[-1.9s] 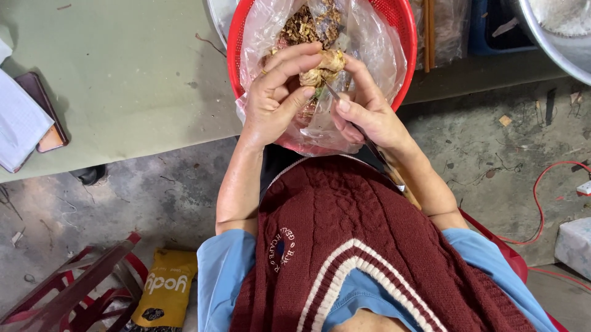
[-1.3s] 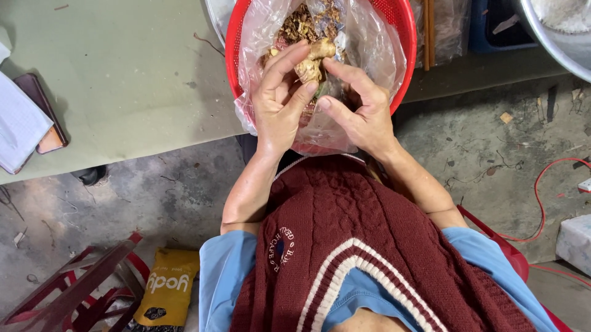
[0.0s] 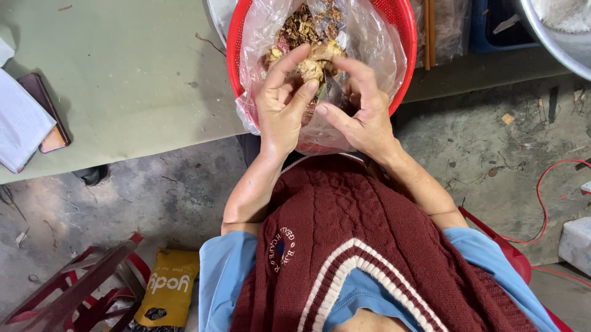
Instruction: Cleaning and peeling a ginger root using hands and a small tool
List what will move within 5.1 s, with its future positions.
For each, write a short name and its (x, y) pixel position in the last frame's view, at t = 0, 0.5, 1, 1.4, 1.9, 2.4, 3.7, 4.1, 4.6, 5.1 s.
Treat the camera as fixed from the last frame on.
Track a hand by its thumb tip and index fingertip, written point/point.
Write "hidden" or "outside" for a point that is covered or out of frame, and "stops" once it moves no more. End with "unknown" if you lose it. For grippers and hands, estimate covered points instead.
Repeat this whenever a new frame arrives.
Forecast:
knobby ginger root: (319, 61) (312, 60) (312, 62) (311, 66) (299, 70) (271, 67) (260, 59) (333, 49) (342, 40) (310, 55)
knife with wooden handle: (338, 96) (374, 149) (359, 129) (359, 131) (357, 152) (346, 150) (347, 147) (400, 129) (408, 119) (378, 124)
left hand: (317, 81)/(304, 48) (308, 81)/(294, 52) (313, 85)/(305, 64) (312, 89)/(303, 71) (299, 89)/(285, 61) (268, 80)/(258, 49) (249, 72)/(238, 36) (326, 65)/(314, 24) (338, 55)/(327, 18) (300, 61)/(297, 24)
right hand: (319, 104)/(338, 60) (328, 106)/(327, 60) (332, 96)/(324, 55) (329, 97)/(325, 53) (309, 100)/(316, 50) (300, 101)/(293, 72) (297, 92)/(285, 51) (340, 68)/(330, 47) (369, 70)/(354, 43) (343, 82)/(323, 48)

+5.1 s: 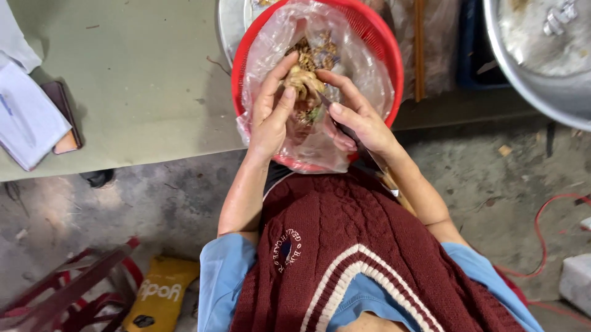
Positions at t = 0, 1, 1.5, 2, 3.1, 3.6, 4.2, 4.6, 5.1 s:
knobby ginger root: (303, 82) (277, 86) (287, 85) (290, 83) (288, 86) (287, 86) (288, 83) (289, 82) (290, 89)
knife with wooden handle: (362, 148) (341, 145) (353, 146) (357, 145) (349, 143) (358, 143) (346, 151) (342, 149) (355, 148)
left hand: (293, 87)/(292, 55) (270, 81)/(279, 65) (279, 73)/(290, 58) (301, 95)/(288, 66) (295, 89)/(293, 65) (287, 86)/(290, 66) (287, 96)/(281, 67) (298, 103)/(287, 65) (291, 107)/(285, 69)
right hand: (330, 108)/(315, 77) (311, 103)/(293, 83) (324, 93)/(305, 81) (322, 90)/(303, 69) (325, 105)/(307, 78) (333, 91)/(312, 73) (332, 113)/(315, 75) (315, 113)/(311, 70) (332, 100)/(315, 82)

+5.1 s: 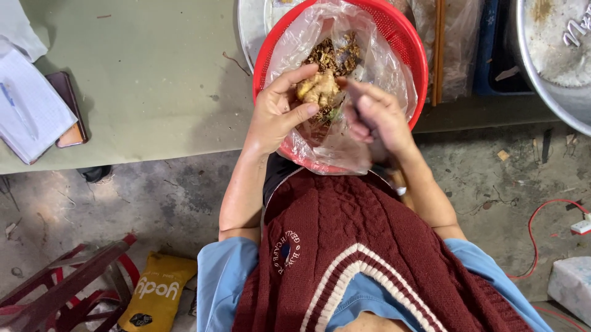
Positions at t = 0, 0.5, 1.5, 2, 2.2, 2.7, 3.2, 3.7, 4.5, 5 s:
knobby ginger root: (319, 89) (321, 85) (323, 97) (312, 101) (308, 100) (322, 82) (326, 69) (326, 73) (312, 81) (318, 80)
knife with wooden handle: (380, 150) (379, 145) (381, 159) (367, 163) (366, 157) (369, 140) (372, 132) (373, 136) (374, 143) (373, 144)
left hand: (318, 107)/(314, 69) (319, 102)/(312, 62) (332, 117)/(314, 85) (323, 118)/(305, 89) (316, 118)/(299, 89) (334, 101)/(310, 70) (329, 83)/(319, 43) (332, 88)/(320, 52) (318, 86)/(320, 56) (323, 79)/(319, 56)
right hand: (359, 102)/(341, 83) (366, 96)/(346, 71) (358, 110)/(335, 79) (338, 121)/(327, 80) (339, 103)/(319, 76) (350, 91)/(337, 66) (342, 102)/(341, 50) (345, 104)/(338, 55) (347, 107)/(328, 76) (345, 105)/(332, 62)

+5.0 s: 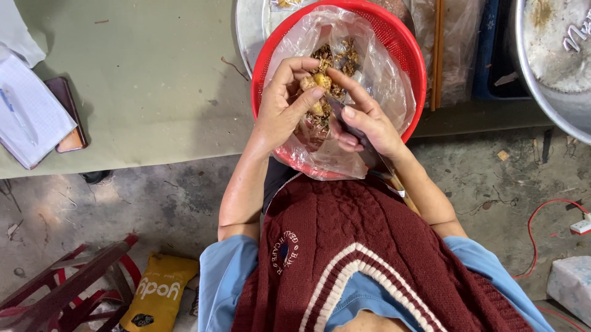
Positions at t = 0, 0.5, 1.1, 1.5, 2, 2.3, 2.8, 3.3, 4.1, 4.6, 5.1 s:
knife with wooden handle: (371, 153) (379, 149) (374, 149) (377, 149) (342, 114) (342, 112) (384, 153) (344, 107) (342, 106) (385, 147) (377, 148)
left hand: (321, 89)/(317, 65) (316, 85)/(316, 69) (307, 66)/(321, 63) (311, 68)/(322, 66) (316, 74)/(323, 71) (319, 76)/(327, 76) (311, 70)/(321, 76) (324, 81)/(328, 75) (327, 91)/(330, 82) (326, 94)/(320, 71) (341, 104)/(331, 77)
right hand: (343, 114)/(330, 70) (354, 97)/(327, 78) (352, 107)/(326, 78) (354, 99)/(339, 76) (325, 124)/(336, 83) (322, 124)/(337, 92) (353, 97)/(349, 77) (328, 119)/(340, 76) (329, 114)/(344, 77) (352, 96)/(343, 84) (338, 99)/(348, 84)

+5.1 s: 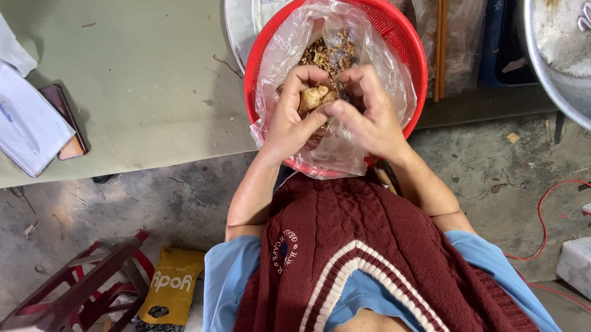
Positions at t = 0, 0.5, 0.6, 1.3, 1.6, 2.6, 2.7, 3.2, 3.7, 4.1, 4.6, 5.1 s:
knobby ginger root: (316, 98) (304, 96) (302, 96) (306, 87) (313, 90) (310, 86) (312, 88) (315, 91) (312, 99) (309, 101) (311, 101) (310, 87)
knife with wooden handle: (374, 150) (337, 106) (335, 105) (371, 137) (369, 151) (369, 142) (379, 140) (379, 143) (375, 154) (373, 158) (374, 155) (381, 144)
left hand: (334, 106)/(324, 78) (327, 87)/(321, 105) (321, 83)/(317, 103) (297, 79)/(309, 62) (312, 87)/(312, 57) (320, 93)/(307, 56) (319, 97)/(309, 60) (311, 85)/(314, 62) (308, 86)/(315, 80) (309, 86)/(313, 84) (312, 87)/(312, 86) (299, 83)/(317, 69)
right hand: (331, 101)/(341, 84) (323, 102)/(339, 76) (318, 112)/(334, 90) (356, 101)/(332, 75) (343, 113)/(331, 66) (345, 110)/(328, 66) (358, 93)/(328, 76) (358, 101)/(332, 63) (341, 122)/(327, 77) (337, 129)/(324, 80) (339, 122)/(325, 81) (352, 106)/(337, 70)

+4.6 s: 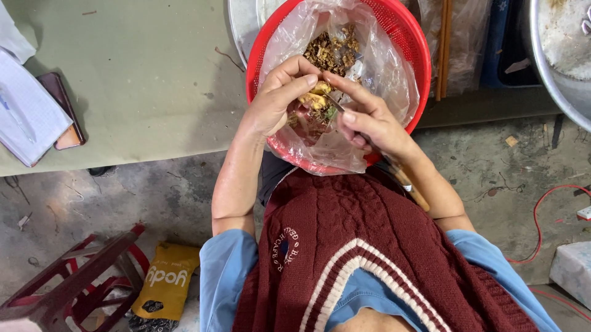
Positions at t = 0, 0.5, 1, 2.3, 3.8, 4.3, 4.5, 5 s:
knobby ginger root: (315, 95) (315, 80) (323, 83) (314, 88) (323, 77) (322, 82) (315, 89) (318, 91)
knife with wooden handle: (378, 151) (386, 140) (378, 151) (383, 154) (375, 151) (379, 154) (385, 141) (387, 148)
left hand: (317, 81)/(317, 79) (304, 76)/(322, 62) (304, 70)/(333, 70) (320, 74)/(322, 92) (309, 76)/(322, 61) (314, 88)/(322, 66) (304, 85)/(319, 61) (317, 101)/(326, 72)
right hand: (343, 116)/(330, 74) (358, 100)/(343, 64) (344, 117)/(332, 70) (340, 122)/(329, 86) (338, 111)/(336, 59) (338, 112)/(330, 65) (365, 94)/(339, 62) (359, 106)/(338, 68)

